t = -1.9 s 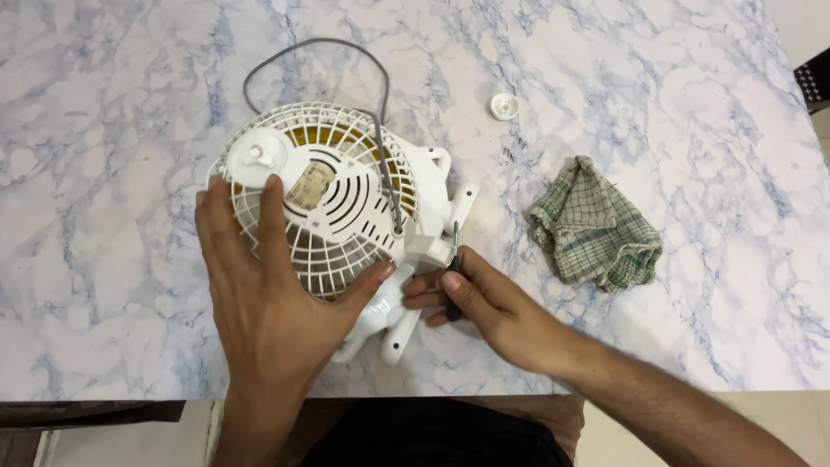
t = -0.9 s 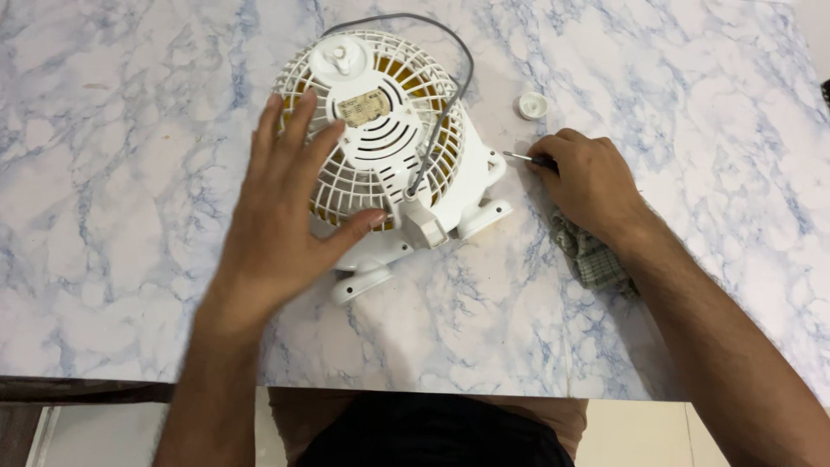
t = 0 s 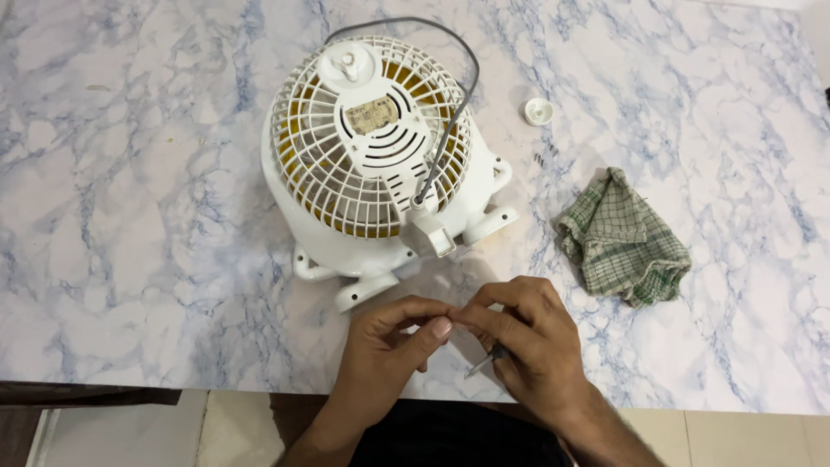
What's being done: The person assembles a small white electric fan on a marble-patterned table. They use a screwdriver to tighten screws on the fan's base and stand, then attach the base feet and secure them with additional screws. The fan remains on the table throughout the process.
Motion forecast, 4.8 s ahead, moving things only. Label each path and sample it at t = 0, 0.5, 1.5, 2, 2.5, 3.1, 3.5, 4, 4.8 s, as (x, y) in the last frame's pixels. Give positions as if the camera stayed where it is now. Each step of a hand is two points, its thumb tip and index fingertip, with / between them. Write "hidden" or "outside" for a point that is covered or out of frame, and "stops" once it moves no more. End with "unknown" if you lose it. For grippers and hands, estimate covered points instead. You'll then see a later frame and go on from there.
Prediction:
black-handled screwdriver: (497, 353) (499, 320) (535, 331) (544, 302) (538, 315) (504, 339) (508, 282) (468, 267) (460, 285)
small metal screw: (453, 319) (431, 305) (461, 318) (475, 318) (466, 316) (463, 315) hidden hidden hidden
left hand: (445, 325)/(453, 315) (417, 306)/(427, 300) (451, 323)/(459, 317) (469, 325)/(470, 313) (460, 323)/(463, 310) (458, 324)/(457, 312) (449, 309)/(446, 298) (415, 292)/(417, 277) (422, 294)/(421, 277)
right hand: (472, 327)/(459, 309) (485, 336)/(487, 302) (534, 341)/(556, 318) (554, 306)/(535, 287) (531, 319)/(523, 304) (484, 339)/(474, 309) (496, 290)/(488, 261) (468, 273)/(455, 238) (463, 268)/(463, 255)

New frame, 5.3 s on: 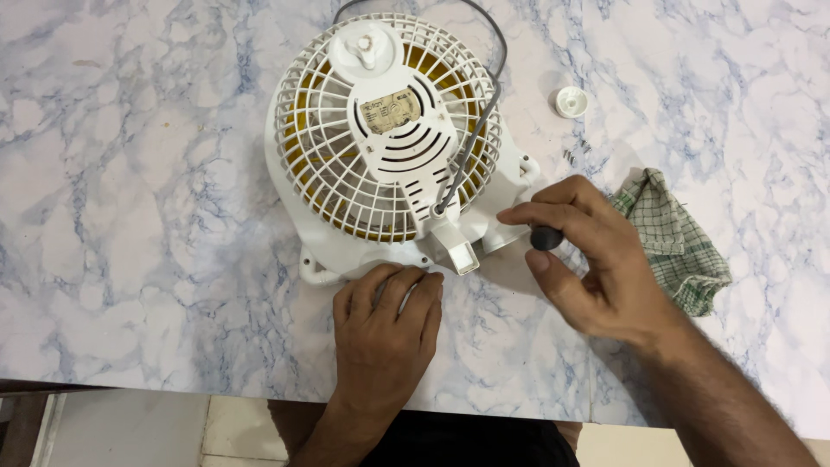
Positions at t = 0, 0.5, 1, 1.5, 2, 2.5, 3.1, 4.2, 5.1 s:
black-handled screwdriver: (542, 237) (502, 217) (496, 223) (488, 233) (475, 237) hidden hidden (480, 250) hidden
right hand: (529, 257)/(509, 220) (505, 237)/(495, 199) (499, 244)/(489, 210) (507, 245)/(488, 211) (480, 259)/(473, 223) (494, 259)/(470, 229) (476, 277)/(461, 236) (498, 265)/(476, 226) (496, 262)/(470, 241)

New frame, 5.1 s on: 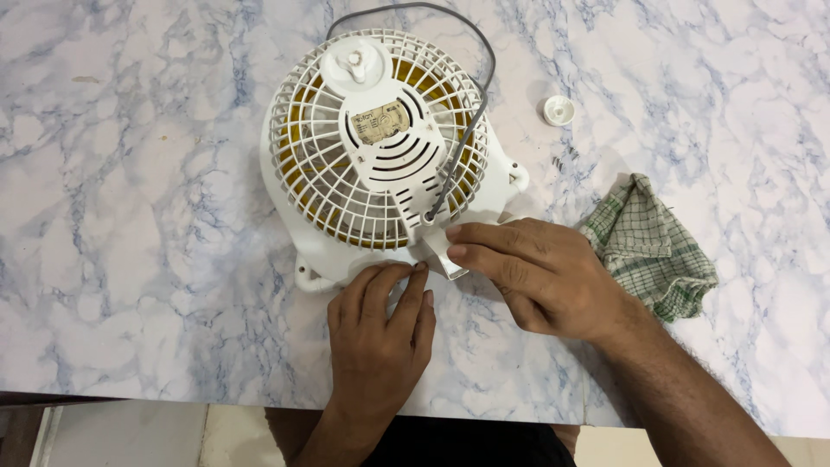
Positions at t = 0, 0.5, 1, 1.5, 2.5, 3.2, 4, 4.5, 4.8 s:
left hand: (427, 298)/(421, 269) (424, 298)/(418, 270) (425, 299)/(417, 267) (444, 281)/(428, 238) (446, 269)/(431, 234) (447, 268)/(423, 232) stops
right hand: (486, 267)/(460, 247) (475, 272)/(462, 242) (470, 265)/(455, 234) (478, 261)/(470, 223) (465, 261)/(458, 226) (493, 276)/(462, 237) (478, 251)/(469, 208) (495, 273)/(462, 232) (476, 281)/(464, 236)

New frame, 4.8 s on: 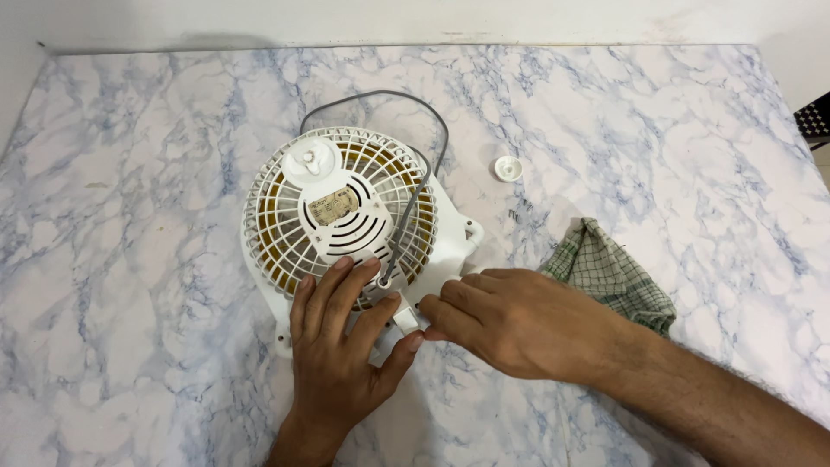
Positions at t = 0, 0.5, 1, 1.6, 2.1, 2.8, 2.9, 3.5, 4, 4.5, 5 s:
small white electric fan: (346, 235) (346, 243) (351, 253) (345, 255) (341, 250) (337, 243) (349, 237) (369, 247) (363, 247) stops
black-handled screwdriver: hidden (439, 309) hidden hidden (552, 232) hidden hidden hidden hidden hidden hidden
left hand: (418, 334)/(394, 298) (417, 336)/(391, 302) (386, 329)/(391, 309) (289, 353)/(284, 329) (367, 397)/(354, 365) (371, 391)/(359, 362) (371, 385)/(360, 358) (366, 398)/(361, 366) (364, 392)/(356, 366) (376, 399)/(361, 362) (379, 396)/(356, 370)
right hand: (439, 345)/(426, 303) (439, 334)/(437, 302) (547, 230)/(534, 219) (523, 228)/(521, 221) (525, 230)/(523, 216) (451, 332)/(443, 318) (444, 334)/(439, 315) (495, 366)/(472, 353) (465, 350)/(453, 337) (392, 389)/(375, 369) (391, 396)/(377, 369)

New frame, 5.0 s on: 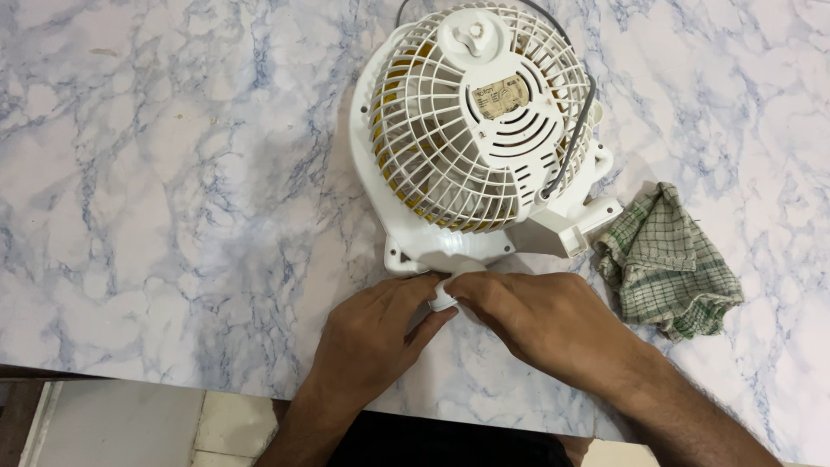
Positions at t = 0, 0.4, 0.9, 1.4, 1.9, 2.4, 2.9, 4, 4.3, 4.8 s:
black-handled screwdriver: hidden hidden hidden hidden hidden (505, 276) (501, 277) (466, 289) hidden hidden
left hand: (450, 314)/(431, 285) (447, 312)/(432, 285) (436, 326)/(416, 294) (361, 295)/(362, 278) (391, 338)/(398, 321) (421, 305)/(422, 290) (445, 298)/(450, 280) (452, 306)/(448, 281) (447, 307)/(445, 278) (445, 305)/(445, 283)
right hand: (470, 313)/(460, 284) (481, 322)/(455, 283) (470, 315)/(466, 280) (492, 301)/(490, 271) (501, 318)/(466, 289) (527, 304)/(527, 277) (519, 305)/(524, 279) (470, 321)/(464, 277) (462, 319)/(456, 289) (455, 322)/(446, 292)

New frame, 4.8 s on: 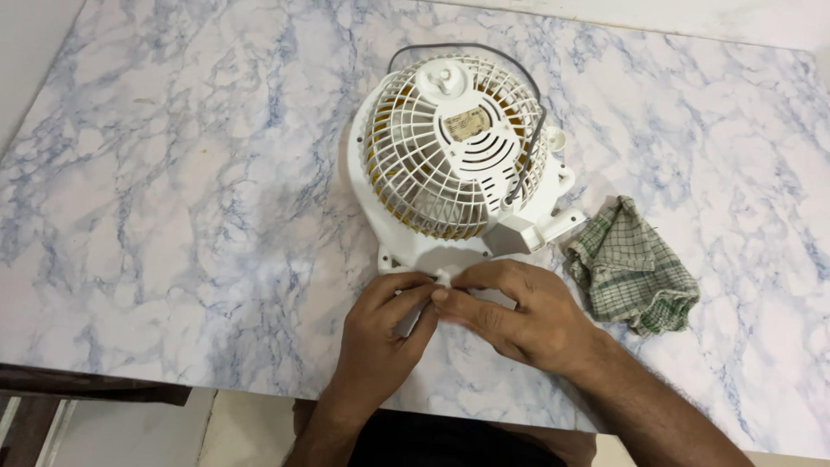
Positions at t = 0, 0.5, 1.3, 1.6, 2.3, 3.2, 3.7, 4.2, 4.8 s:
right hand: (445, 318)/(435, 289) (442, 317)/(431, 283) (441, 313)/(430, 279) (484, 336)/(447, 297) (470, 322)/(456, 282) (485, 308)/(482, 288) (450, 322)/(454, 261) (485, 310)/(486, 292) (498, 327)/(459, 295)

